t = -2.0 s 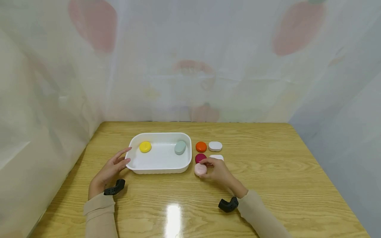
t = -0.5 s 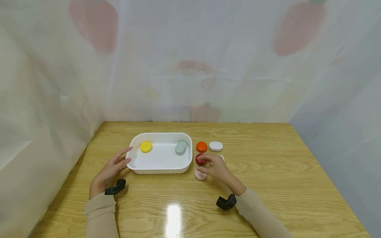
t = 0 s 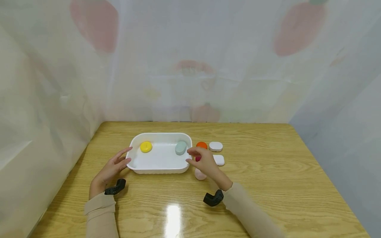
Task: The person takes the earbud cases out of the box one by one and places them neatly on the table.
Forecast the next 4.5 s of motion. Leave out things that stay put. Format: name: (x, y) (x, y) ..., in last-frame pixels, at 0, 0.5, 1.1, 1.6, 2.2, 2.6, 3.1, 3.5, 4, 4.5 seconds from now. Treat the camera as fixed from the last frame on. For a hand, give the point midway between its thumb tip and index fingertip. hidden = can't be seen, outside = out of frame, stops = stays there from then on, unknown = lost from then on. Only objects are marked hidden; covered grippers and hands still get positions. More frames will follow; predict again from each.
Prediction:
round yellow earbud case: (146, 147) (146, 147) (146, 147) (146, 147) (146, 147) (143, 151) (141, 155) (141, 157) (141, 155) (150, 155)
right hand: (186, 157) (171, 153) (152, 154) (146, 152) (143, 150) (140, 153) (139, 155) (139, 157) (137, 156) (148, 156)

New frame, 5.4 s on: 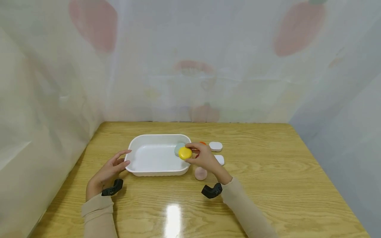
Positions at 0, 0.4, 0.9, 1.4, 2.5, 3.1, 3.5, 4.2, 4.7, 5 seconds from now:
round yellow earbud case: (185, 153) (201, 151) (219, 149) (227, 148) (231, 147) stops
right hand: (184, 154) (200, 153) (219, 150) (227, 148) (231, 148) (228, 144) (209, 146) (180, 149) (174, 147) (173, 147)

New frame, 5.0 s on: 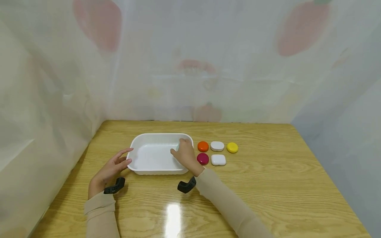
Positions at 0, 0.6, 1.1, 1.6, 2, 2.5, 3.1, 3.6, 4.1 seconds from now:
oval pale blue-green earbud case: (178, 147) (176, 146) (174, 148) (173, 147) (171, 144) (175, 145) (198, 149) (218, 151) (230, 156)
right hand: (174, 146) (172, 147) (173, 150) (172, 150) (169, 145) (174, 145) (198, 149) (218, 152) (231, 156)

